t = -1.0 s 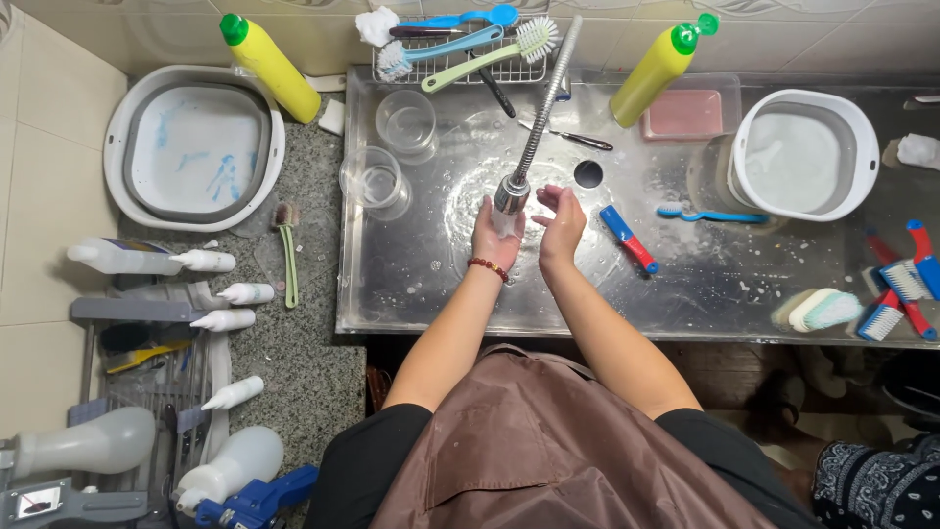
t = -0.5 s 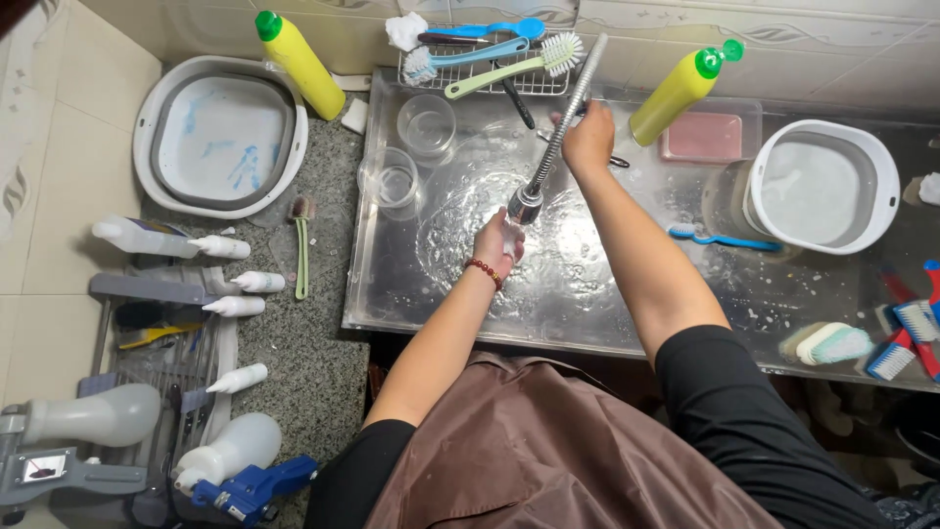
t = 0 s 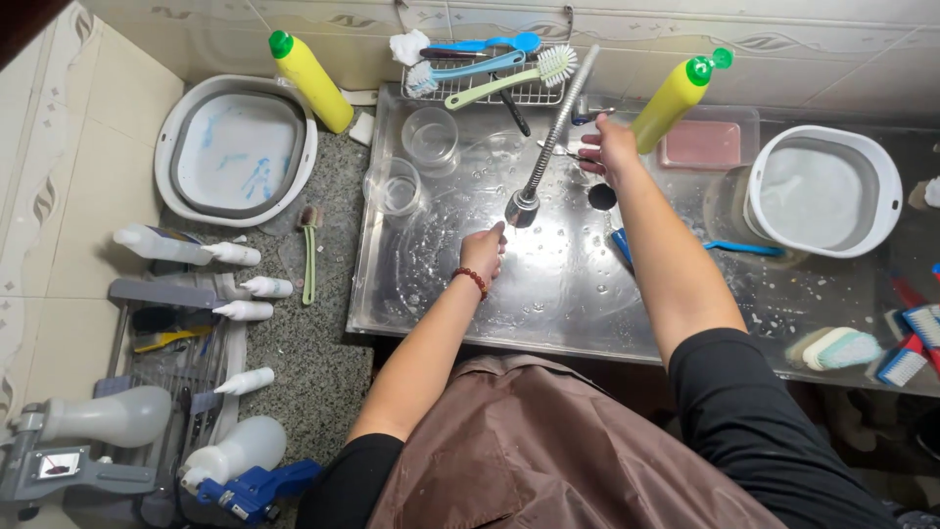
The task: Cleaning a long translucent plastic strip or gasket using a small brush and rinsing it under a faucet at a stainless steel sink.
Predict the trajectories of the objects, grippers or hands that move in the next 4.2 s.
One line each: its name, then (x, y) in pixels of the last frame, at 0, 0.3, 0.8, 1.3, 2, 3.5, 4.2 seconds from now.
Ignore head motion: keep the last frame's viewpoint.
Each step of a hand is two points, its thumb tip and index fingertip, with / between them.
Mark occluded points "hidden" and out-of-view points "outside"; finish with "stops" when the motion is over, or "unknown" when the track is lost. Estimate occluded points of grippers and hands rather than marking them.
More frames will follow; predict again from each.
small crumpled translucent white wad: hidden hidden hidden hidden hidden outside (497, 261)
left hand: (501, 223)/(507, 236) (491, 237)/(488, 247) (632, 267)/(619, 255) (805, 443)/(833, 432) (769, 490)/(806, 487) (509, 295)/(509, 291) (477, 242)/(500, 242)
right hand: (602, 115)/(590, 126) (577, 217)/(569, 220) (617, 285)/(609, 286) (625, 312)/(617, 311) (628, 308)/(611, 304) outside (567, 192)/(555, 197)

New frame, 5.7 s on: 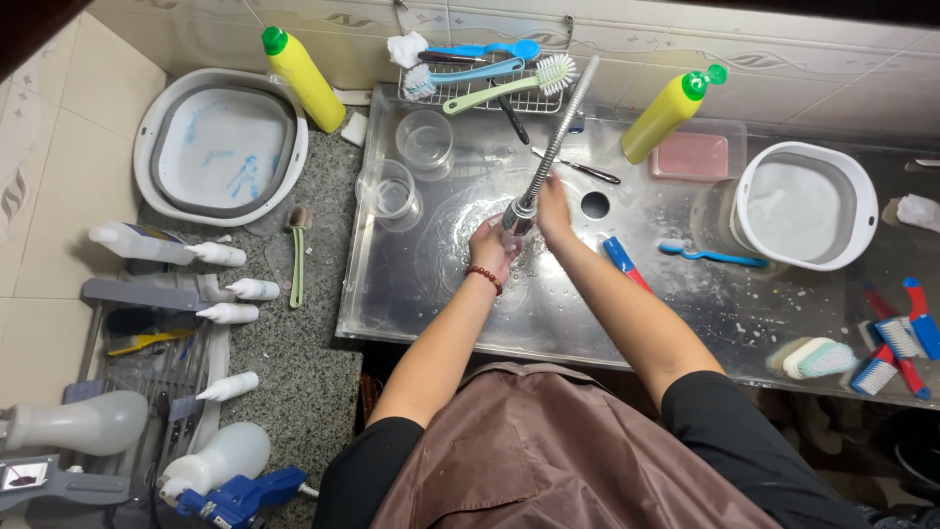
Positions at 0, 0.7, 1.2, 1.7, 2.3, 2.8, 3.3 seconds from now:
small crumpled translucent white wad: (508, 240) (536, 254) (561, 268) hidden hidden (549, 284) (535, 252)
left hand: (497, 219)/(502, 215) (522, 236)/(519, 246) (569, 279)/(562, 267) (508, 277)/(499, 263) (450, 266)/(445, 260) (455, 284)/(452, 278) (491, 282)/(484, 294)
right hand: (542, 178)/(546, 166) (581, 181)/(567, 192) (572, 254)/(533, 249) (576, 229)/(584, 246) (664, 89)/(677, 109) (548, 286)/(549, 278) (533, 248)/(533, 248)

